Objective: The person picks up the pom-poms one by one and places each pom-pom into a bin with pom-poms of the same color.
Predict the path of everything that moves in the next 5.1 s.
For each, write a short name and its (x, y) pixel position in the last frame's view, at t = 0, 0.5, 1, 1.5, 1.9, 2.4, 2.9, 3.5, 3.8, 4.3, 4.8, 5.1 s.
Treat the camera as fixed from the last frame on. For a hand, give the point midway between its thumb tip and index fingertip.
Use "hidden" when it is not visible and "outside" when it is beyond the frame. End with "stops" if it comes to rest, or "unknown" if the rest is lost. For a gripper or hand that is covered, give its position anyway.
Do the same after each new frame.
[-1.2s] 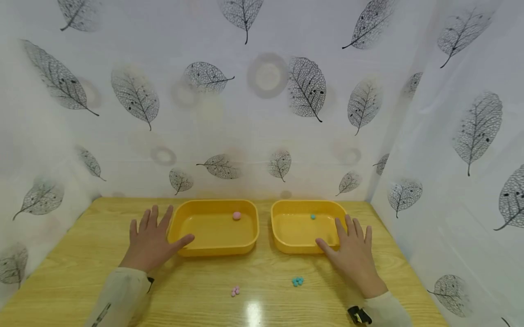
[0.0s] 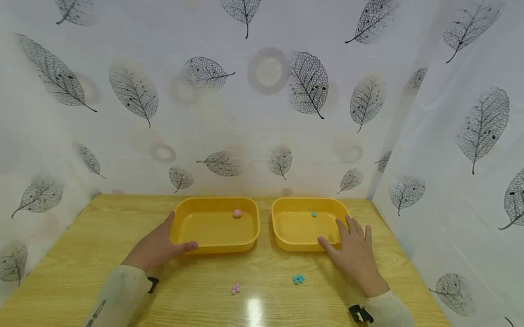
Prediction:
right hand: (328, 229) (319, 233) (299, 240) (254, 255) (231, 280) (234, 293) (235, 293) (234, 292) (235, 291) (237, 289) (237, 287) (237, 280)

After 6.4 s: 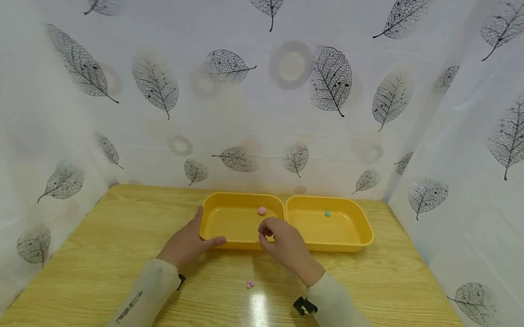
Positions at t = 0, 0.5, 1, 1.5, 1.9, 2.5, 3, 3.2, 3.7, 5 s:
small pink pom-pom: (260, 234) (257, 207) hidden hidden hidden (250, 224) stops
right hand: (259, 237) (257, 210) (253, 204) (251, 217) (249, 220) (259, 216) (264, 250) (259, 260) (247, 282) (247, 288)

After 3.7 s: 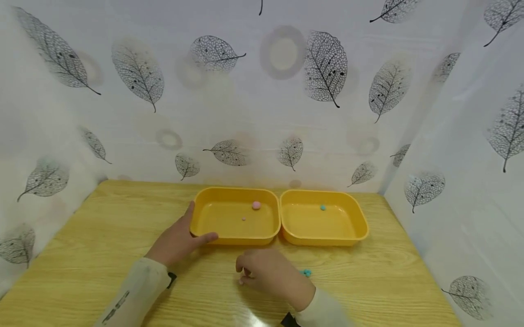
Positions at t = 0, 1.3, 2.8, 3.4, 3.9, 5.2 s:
small pink pom-pom: hidden hidden (244, 256) (246, 254) (250, 251) (258, 236)
right hand: (239, 280) (239, 286) (243, 264) (247, 259) (250, 256) (257, 239)

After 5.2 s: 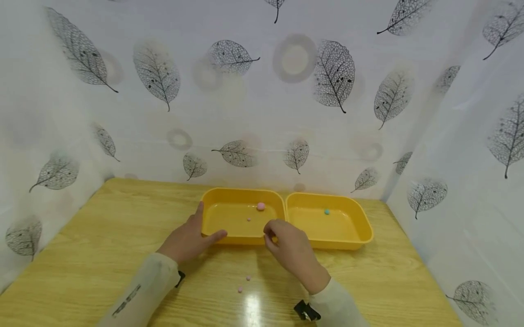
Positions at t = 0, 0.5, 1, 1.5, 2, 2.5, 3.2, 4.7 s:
small pink pom-pom: (265, 235) (266, 235) (265, 233) (261, 211) (257, 209) (256, 216) stops
right hand: (265, 238) (266, 237) (263, 236) (261, 214) (257, 210) (256, 217) (254, 218) (249, 285)

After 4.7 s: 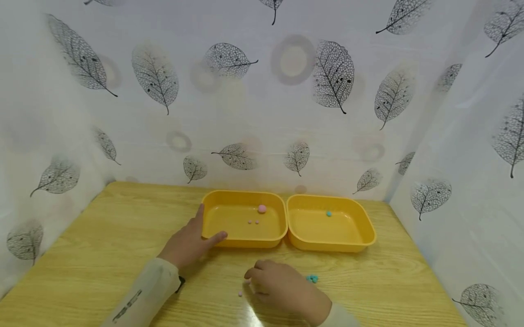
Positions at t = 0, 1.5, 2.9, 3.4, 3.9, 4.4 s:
right hand: (248, 288) (253, 295) (289, 240) stops

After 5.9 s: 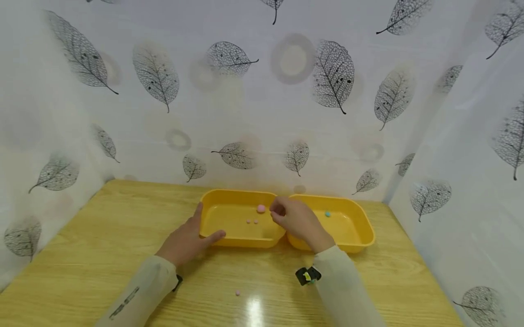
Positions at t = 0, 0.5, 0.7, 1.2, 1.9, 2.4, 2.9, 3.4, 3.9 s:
small pink pom-pom: (272, 212) (258, 210) (257, 214) (257, 222) (260, 225) stops
right hand: (270, 215) (259, 211) (258, 215) (259, 222) (277, 227) (291, 243) (279, 255) (257, 277) (241, 294)

